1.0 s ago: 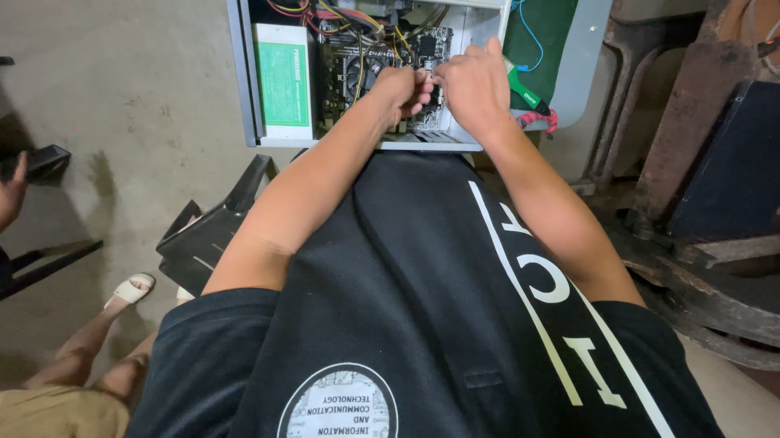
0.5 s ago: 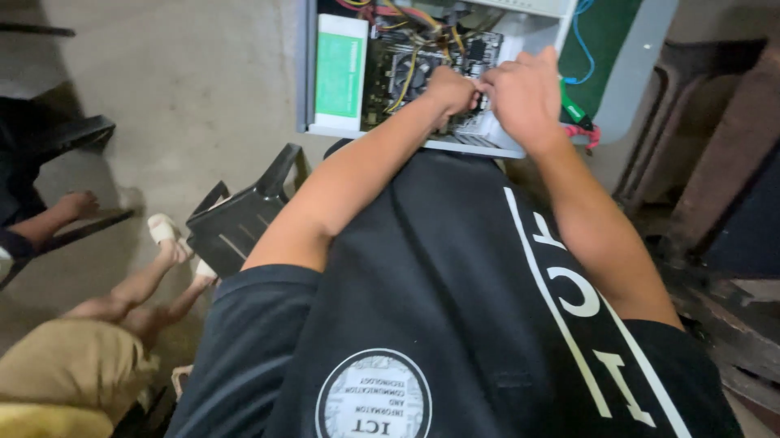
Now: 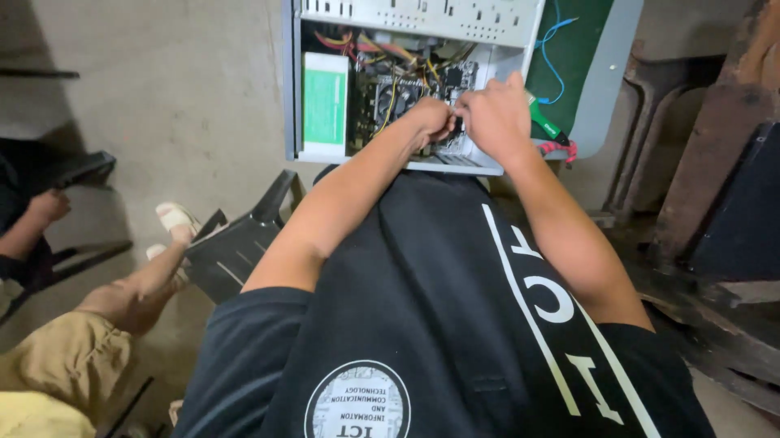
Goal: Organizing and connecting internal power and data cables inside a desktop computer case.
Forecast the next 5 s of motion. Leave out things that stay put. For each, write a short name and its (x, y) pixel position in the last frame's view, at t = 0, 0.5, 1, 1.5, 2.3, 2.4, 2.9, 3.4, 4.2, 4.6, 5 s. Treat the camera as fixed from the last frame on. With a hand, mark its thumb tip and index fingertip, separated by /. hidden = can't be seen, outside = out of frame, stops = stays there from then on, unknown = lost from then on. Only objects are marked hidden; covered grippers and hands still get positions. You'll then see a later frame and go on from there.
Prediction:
thin red and white wire with connector: (456, 111) (456, 110) (463, 128) (462, 128) (454, 133) (454, 132) hidden hidden hidden (455, 126) (455, 126)
left hand: (447, 112)/(456, 116) (442, 113)/(445, 116) (375, 113)/(381, 109) (379, 117)/(382, 117) (380, 121)/(383, 122) (380, 119)/(382, 121) (381, 118)/(387, 115) (378, 118)/(380, 113) (381, 118)/(384, 110) (382, 120)/(383, 117) (384, 119)/(384, 118)
right hand: (462, 105)/(462, 112) (473, 107)/(473, 116) (487, 94)/(487, 109) (476, 100)/(475, 104) (461, 98)/(463, 104) (459, 96)/(460, 102) (463, 107)/(464, 116) (470, 103)/(470, 114) (463, 134)/(475, 137) (498, 93)/(502, 95) (476, 116)/(458, 100)

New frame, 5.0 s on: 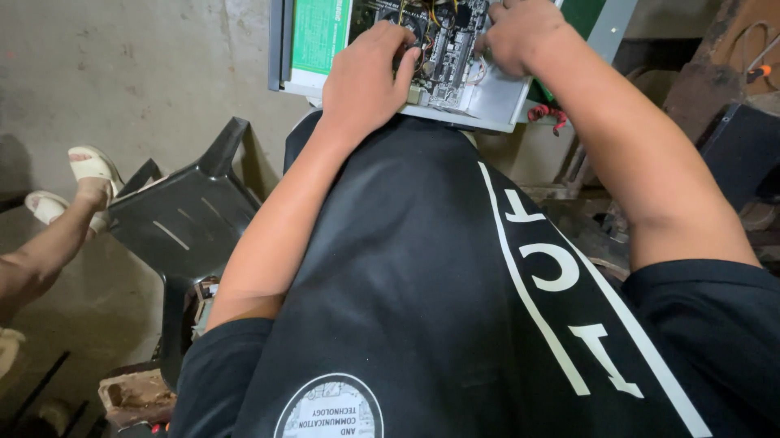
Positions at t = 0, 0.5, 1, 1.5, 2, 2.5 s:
right hand: (493, 66)/(472, 45) (499, 62)/(471, 47) (507, 69)/(470, 43) (496, 78)/(479, 54) (479, 76)/(480, 53) (489, 84)/(473, 52)

